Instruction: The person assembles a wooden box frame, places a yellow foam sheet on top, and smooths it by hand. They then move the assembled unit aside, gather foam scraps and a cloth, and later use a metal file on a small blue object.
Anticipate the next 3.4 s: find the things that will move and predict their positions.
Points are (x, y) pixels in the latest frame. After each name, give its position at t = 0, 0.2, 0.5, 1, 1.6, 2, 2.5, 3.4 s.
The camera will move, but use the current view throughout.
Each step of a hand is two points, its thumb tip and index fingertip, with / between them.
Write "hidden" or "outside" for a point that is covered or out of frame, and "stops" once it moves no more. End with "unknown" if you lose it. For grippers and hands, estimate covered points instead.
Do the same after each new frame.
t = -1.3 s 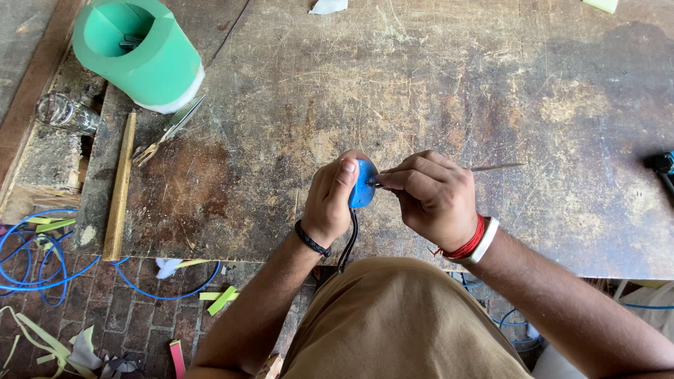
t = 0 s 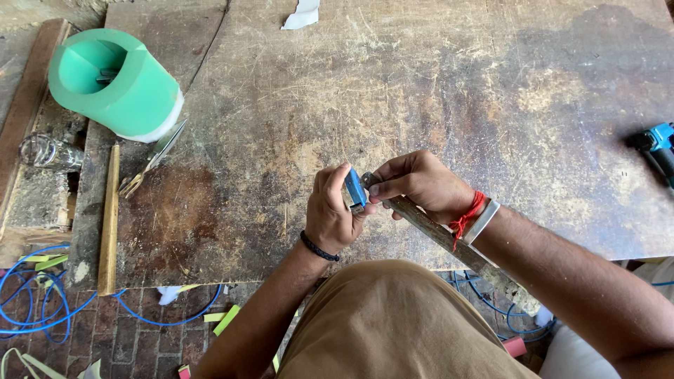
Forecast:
small blue tape measure with black strap: (355, 191) (359, 188) (353, 182) (346, 198) (356, 202) (356, 201) (347, 192) (231, 219)
long flat metal file: (451, 243) (456, 248) (445, 236) (434, 138) (449, 98) (455, 101) (382, 184) (290, 172)
left hand: (373, 206)/(346, 166) (359, 188)/(354, 174) (364, 198)/(347, 164) (321, 184)/(357, 187) (345, 174)/(367, 205) (347, 172)/(366, 202) (339, 181)/(351, 177) (228, 215)/(222, 210)
right hand: (375, 192)/(371, 188) (377, 191)/(375, 190) (379, 183)/(374, 177) (375, 187)/(360, 188) (384, 203)/(365, 197) (379, 195)/(366, 193) (369, 194)/(363, 182) (308, 192)/(305, 186)

